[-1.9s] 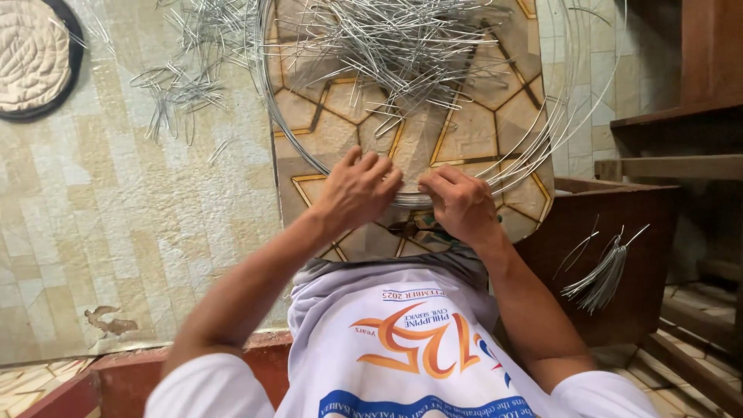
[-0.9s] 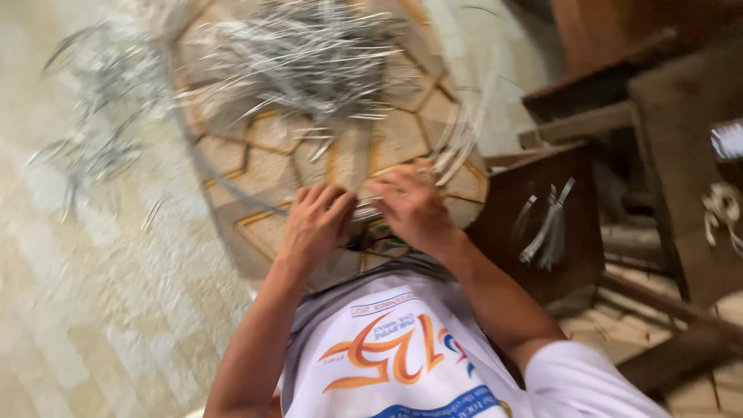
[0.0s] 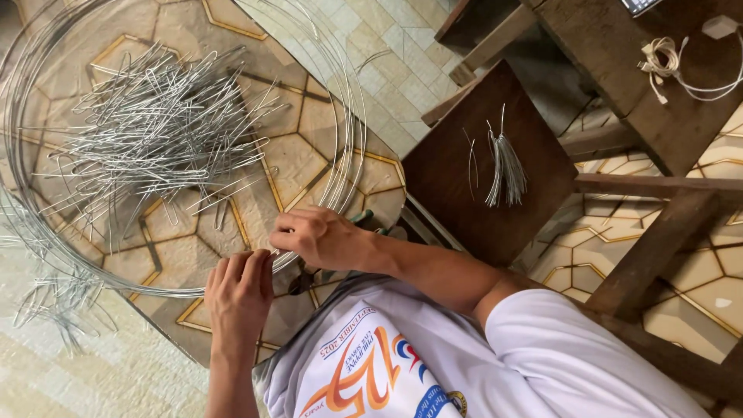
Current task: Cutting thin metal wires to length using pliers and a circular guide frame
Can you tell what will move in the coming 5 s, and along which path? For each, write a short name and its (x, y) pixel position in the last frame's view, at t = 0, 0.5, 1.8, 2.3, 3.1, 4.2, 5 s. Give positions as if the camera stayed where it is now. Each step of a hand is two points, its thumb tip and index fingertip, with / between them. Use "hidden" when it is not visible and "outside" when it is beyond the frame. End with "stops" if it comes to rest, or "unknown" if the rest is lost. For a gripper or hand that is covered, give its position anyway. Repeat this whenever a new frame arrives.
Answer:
large coil of silver wire: (180, 137) (172, 138) (170, 152) (166, 159) (158, 159) (157, 168) (145, 170)
left hand: (270, 259)/(267, 255) (242, 284)/(238, 284) (221, 273)/(217, 283) (209, 278)/(204, 289) (232, 279)/(228, 285) (242, 279)/(232, 268) (243, 276)/(240, 275)
right hand: (287, 234)/(281, 242) (278, 245)/(284, 247) (271, 247)/(278, 246) (275, 247)/(281, 247) (269, 252)/(271, 253) (264, 258)/(260, 255) (249, 194)/(240, 185)

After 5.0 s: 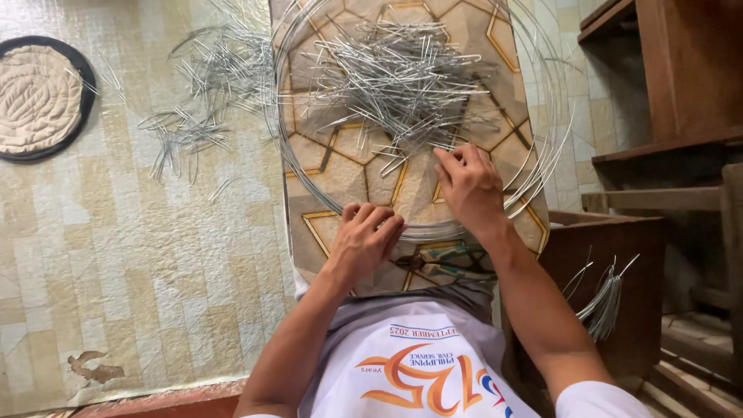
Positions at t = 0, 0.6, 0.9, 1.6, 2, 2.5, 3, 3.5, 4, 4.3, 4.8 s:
large coil of silver wire: (416, 102) (405, 101) (403, 102) (405, 102) (409, 101) (408, 101) (407, 101) (407, 102) (405, 104) (402, 108) (398, 110)
green-handled cutting pliers: (443, 261) (443, 261) (441, 260) (462, 275) (458, 264) (454, 262) (455, 262) (455, 260) (456, 258) (453, 258) (460, 264)
right hand: (438, 170)/(438, 158) (441, 213)/(442, 208) (456, 285)/(456, 257) (459, 283)/(453, 286) (448, 270)/(444, 261) (454, 272)/(450, 276) (438, 286)/(443, 272) (437, 276)/(444, 290) (439, 274)/(447, 297) (440, 272)/(450, 302) (452, 281)/(442, 276)

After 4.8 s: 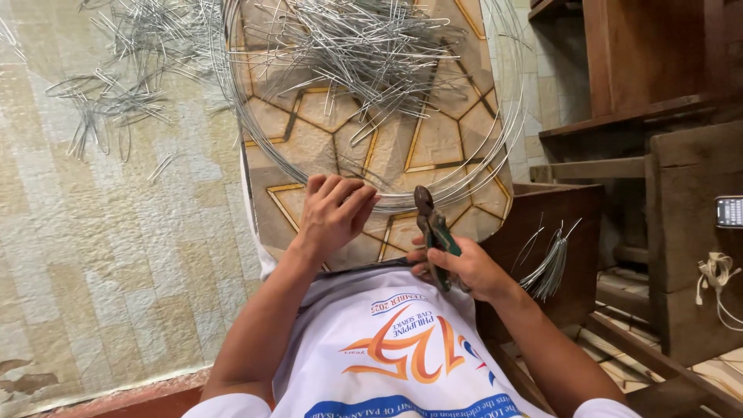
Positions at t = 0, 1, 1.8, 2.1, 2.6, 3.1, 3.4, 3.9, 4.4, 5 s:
large coil of silver wire: (374, 70) (374, 69) (407, 68) (401, 67) (409, 75) (407, 78) (401, 79) (395, 83) (395, 69) (408, 75)
green-handled cutting pliers: (434, 233) (435, 245) (408, 238) (406, 239) (413, 242) stops
left hand: (377, 193)/(375, 193) (369, 186)/(370, 184) (390, 113)/(391, 76) (404, 190)/(406, 179) (397, 192)/(407, 189) (347, 205)/(342, 176) (339, 201)/(339, 189) (328, 195)/(329, 192) (280, 150)/(283, 151) (242, 82)/(254, 85)
right hand: (427, 251)/(416, 247) (432, 276)/(420, 243) (404, 257)/(404, 221) (408, 255)/(412, 223) (484, 226)/(473, 221) (523, 198)/(542, 128) (476, 166)/(477, 155) (462, 173)/(464, 164) (440, 189)/(443, 184) (373, 214)/(373, 206)

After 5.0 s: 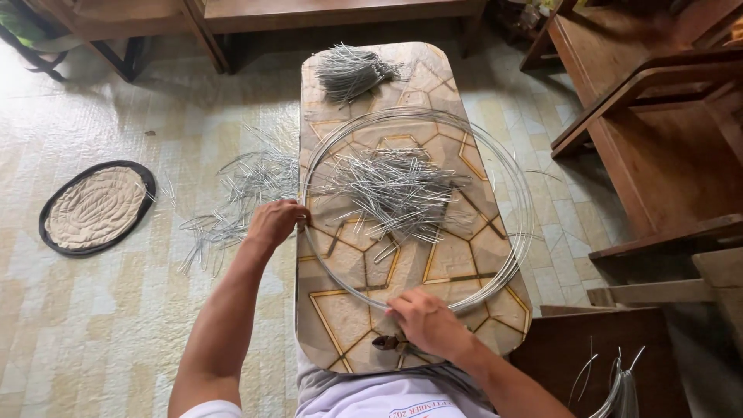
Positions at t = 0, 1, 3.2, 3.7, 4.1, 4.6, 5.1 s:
large coil of silver wire: (416, 209) (413, 215) (416, 200) (407, 200) (405, 201) (405, 200) (396, 202)
loose pile of bent wire pieces: (392, 189) (395, 188) (410, 189) stops
left hand: (302, 218)/(310, 219) (342, 192)/(349, 194) unknown
right hand: (388, 315)/(389, 308) (404, 317)/(404, 301) (428, 295)/(436, 284) (424, 294)/(430, 282) (421, 295)/(428, 283) (428, 291)/(426, 285) (427, 296)/(424, 290)

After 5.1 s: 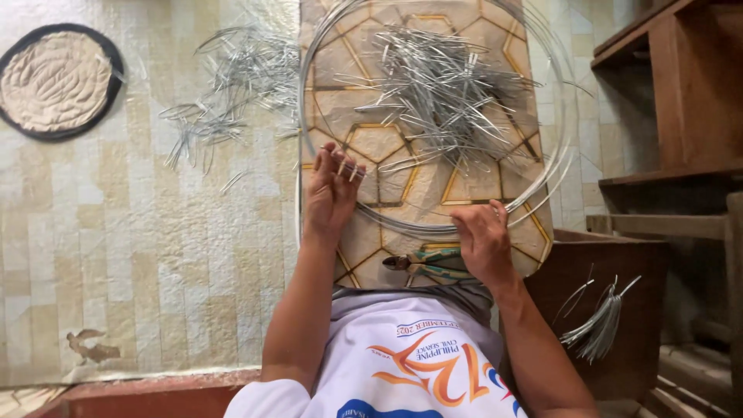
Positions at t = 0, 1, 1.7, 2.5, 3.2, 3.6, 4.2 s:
large coil of silver wire: (432, 104) (425, 106) (435, 115) (435, 120) (431, 116) stops
single short straight wire: hidden (351, 168) (344, 132) (359, 165) (386, 182) (393, 187) (392, 191)
left hand: (324, 154)/(331, 144) (329, 154)/(338, 146) (336, 154)/(344, 145) (344, 156)/(351, 147) (354, 162)/(359, 150) (358, 166)/(363, 152) (357, 169)/(365, 159)
right hand: (453, 220)/(450, 213) (418, 225)/(417, 198) (433, 222)/(421, 206) (436, 219)/(427, 204) (436, 217)/(428, 208) stops

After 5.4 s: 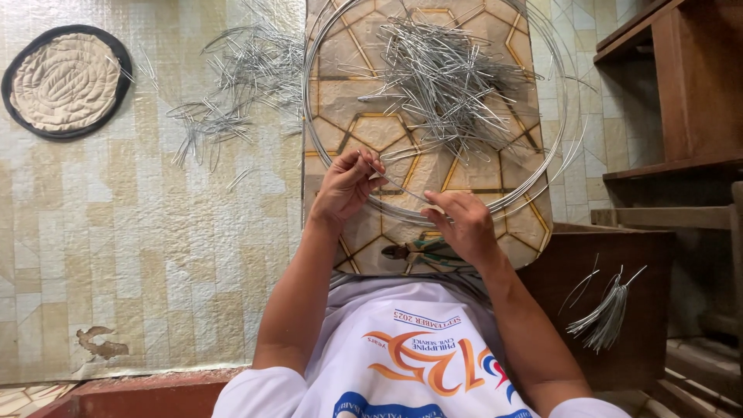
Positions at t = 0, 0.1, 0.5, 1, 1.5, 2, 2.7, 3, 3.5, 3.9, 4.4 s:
left hand: (363, 159)/(369, 161) (364, 160)/(369, 161) (369, 163)/(372, 165) (380, 168)/(391, 162) (430, 212)/(429, 197) (424, 210)/(424, 202) stops
right hand: (425, 211)/(424, 194) (425, 209)/(424, 196) (426, 207)/(422, 201) (431, 203)/(429, 199) (431, 211)/(431, 209) (431, 214)/(430, 214) (440, 213)/(434, 206) (441, 212)/(435, 209) (414, 267)/(439, 192) (416, 272)/(430, 209) (411, 270)/(428, 227)

